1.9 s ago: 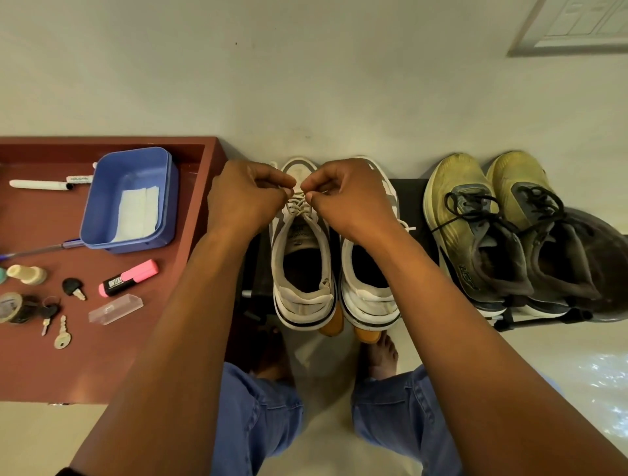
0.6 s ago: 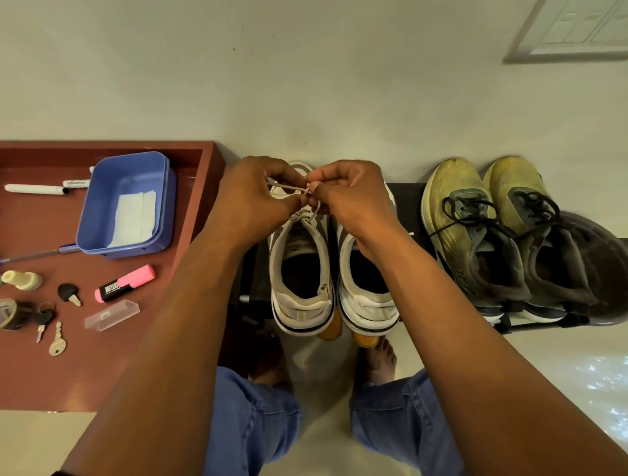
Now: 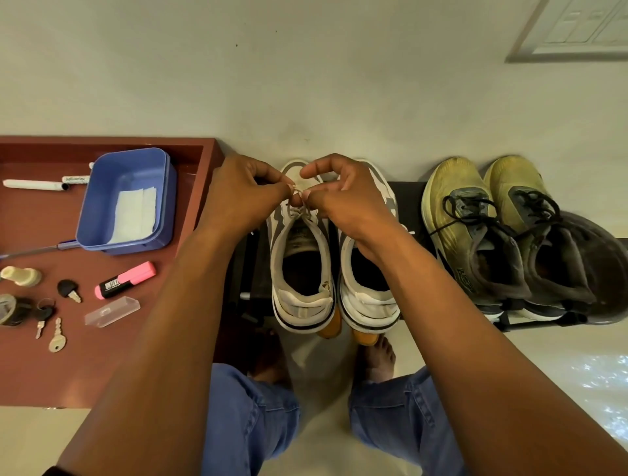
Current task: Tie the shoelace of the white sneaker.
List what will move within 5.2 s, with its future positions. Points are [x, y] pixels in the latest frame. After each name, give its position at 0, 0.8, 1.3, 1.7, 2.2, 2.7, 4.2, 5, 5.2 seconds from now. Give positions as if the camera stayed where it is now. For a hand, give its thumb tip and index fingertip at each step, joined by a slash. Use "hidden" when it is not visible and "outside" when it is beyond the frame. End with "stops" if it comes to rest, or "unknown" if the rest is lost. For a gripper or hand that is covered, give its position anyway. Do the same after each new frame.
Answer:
white shoelace: [298, 199] [303, 194] [305, 202] [299, 204] [301, 207] [300, 214] [293, 209] [301, 203] [298, 200]
left hand: [287, 186]/[292, 184] [290, 190]/[293, 189] [288, 196]/[292, 196] [290, 196]/[292, 197] [281, 208]/[281, 210] [255, 214]/[250, 216] [285, 202]/[280, 216] [292, 200]/[292, 188] [291, 191]/[288, 182]
right hand: [302, 200]/[304, 179] [324, 160]/[323, 174] [346, 187]/[375, 161] [311, 199]/[307, 182] [336, 202]/[329, 206] [358, 201]/[353, 208] [300, 204]/[319, 220] [306, 192]/[304, 181] [299, 191]/[304, 177]

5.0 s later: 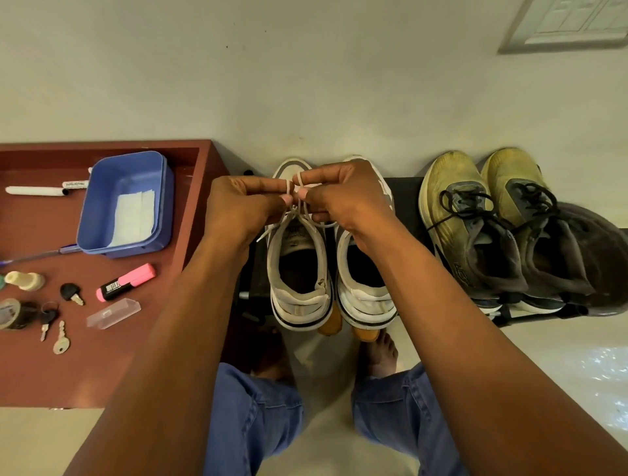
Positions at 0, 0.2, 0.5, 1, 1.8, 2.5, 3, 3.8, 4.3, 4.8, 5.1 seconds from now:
white shoelace: [295, 201] [293, 199] [293, 198] [293, 201] [292, 204] [300, 199] [300, 192] [302, 206] [303, 206] [308, 205] [301, 203]
left hand: [286, 198]/[287, 187] [285, 190]/[283, 181] [288, 189]/[282, 176] [287, 199]/[281, 176] [284, 197]/[276, 175] [293, 209]/[301, 159] [301, 174]/[291, 167] [300, 203]/[297, 195] [301, 205]/[294, 199] [304, 194]/[294, 194] [291, 194]/[290, 209]
right hand: [300, 191]/[299, 180] [294, 190]/[298, 175] [285, 186]/[296, 170] [287, 196]/[297, 170] [297, 202]/[299, 170] [293, 201]/[303, 203] [306, 199]/[305, 186] [299, 198]/[301, 190] [306, 201]/[302, 197] stops

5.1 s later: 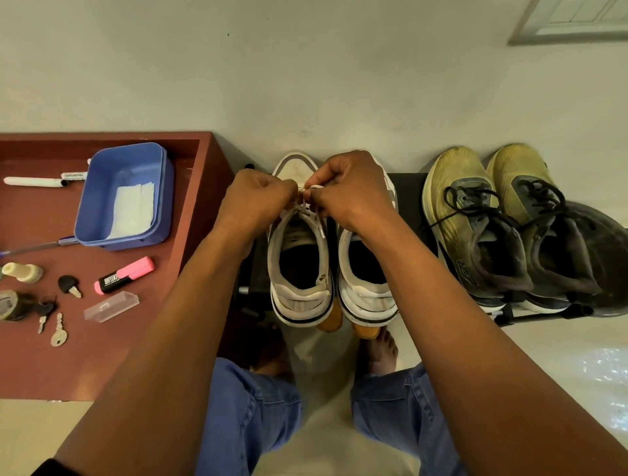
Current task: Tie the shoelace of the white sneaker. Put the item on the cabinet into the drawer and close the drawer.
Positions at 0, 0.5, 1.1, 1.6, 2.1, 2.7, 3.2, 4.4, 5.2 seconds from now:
white shoelace: [303, 197] [298, 204] [296, 209] [297, 211] [296, 206] [304, 210] stops
white and grey sneaker: [363, 246] [363, 246] [363, 246] [363, 246] [363, 246] [368, 237] [372, 235] [381, 240] [381, 240]
left hand: [293, 188]/[293, 204] [297, 190]/[291, 197] [279, 191]/[271, 206] [270, 193]/[266, 203] [280, 191]/[268, 183] [332, 302]/[312, 305] [307, 308]/[313, 312] [289, 316]/[280, 290] outside
right hand: [307, 193]/[306, 188] [306, 200]/[305, 193] [324, 205]/[319, 210] [326, 207]/[325, 205] [322, 205]/[316, 191] [356, 295]/[370, 282] [379, 304]/[372, 287] [279, 291]/[276, 260] outside

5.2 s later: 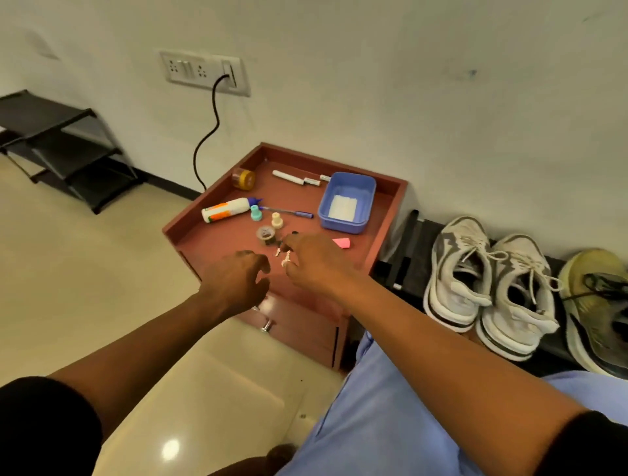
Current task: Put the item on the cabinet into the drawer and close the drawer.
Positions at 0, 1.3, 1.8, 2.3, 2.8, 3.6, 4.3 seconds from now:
red-brown drawer: [267, 310] [254, 298] [255, 298] [248, 308] [245, 317] [236, 329] [237, 327]
left hand: [270, 280]/[270, 269] [253, 321]/[260, 299] [254, 310]/[263, 294] [255, 315]/[256, 313] [256, 311]/[251, 312] [243, 355]/[235, 349] [249, 334]/[243, 344]
right hand: [285, 259]/[281, 244] [271, 280]/[261, 266] [271, 280]/[263, 265] [270, 279]/[264, 264] [270, 280]/[263, 265] [272, 284]/[265, 267] [272, 271]/[269, 255]

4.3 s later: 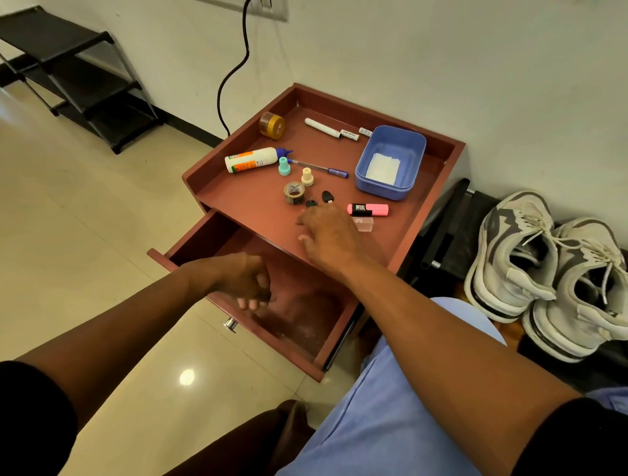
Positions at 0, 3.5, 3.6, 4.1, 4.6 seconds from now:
small clear plastic case: [363, 224] [363, 224] [363, 224] [361, 225] [330, 237]
left hand: [270, 299]/[264, 309] [282, 279]/[277, 278] [285, 265]/[282, 269] [354, 224]/[352, 209] [321, 235]/[329, 229]
right hand: [300, 234]/[298, 215] [306, 301]/[299, 295] [302, 273]/[299, 272] [372, 196]/[367, 189] [365, 205]/[365, 197]

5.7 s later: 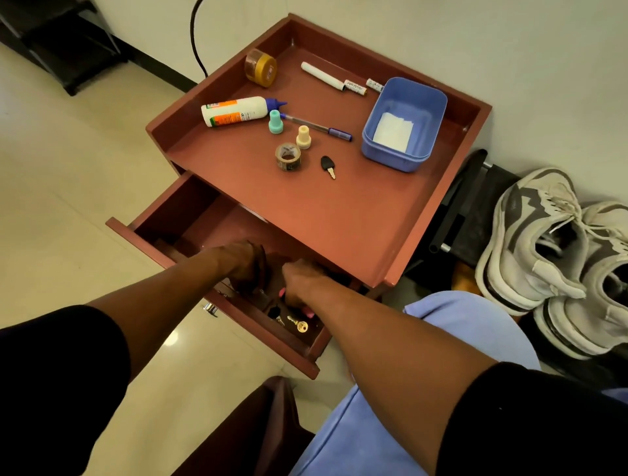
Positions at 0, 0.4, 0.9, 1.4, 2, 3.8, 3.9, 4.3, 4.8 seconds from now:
black-headed key: [328, 166] [328, 166] [328, 166] [328, 166] [325, 163] hidden hidden [278, 298] [276, 300]
pink highlighter: [294, 301] [303, 318] stops
small clear plastic case: [257, 297] [262, 301] [269, 307] stops
brown tape roll: [289, 156] [289, 156] [289, 156] [289, 156] [289, 154] hidden [253, 288] [251, 288] [247, 294]
right hand: [293, 293]/[293, 280] [292, 291]/[295, 286] [289, 291]/[288, 285] [289, 214]/[300, 215] [328, 160]/[332, 159] unknown

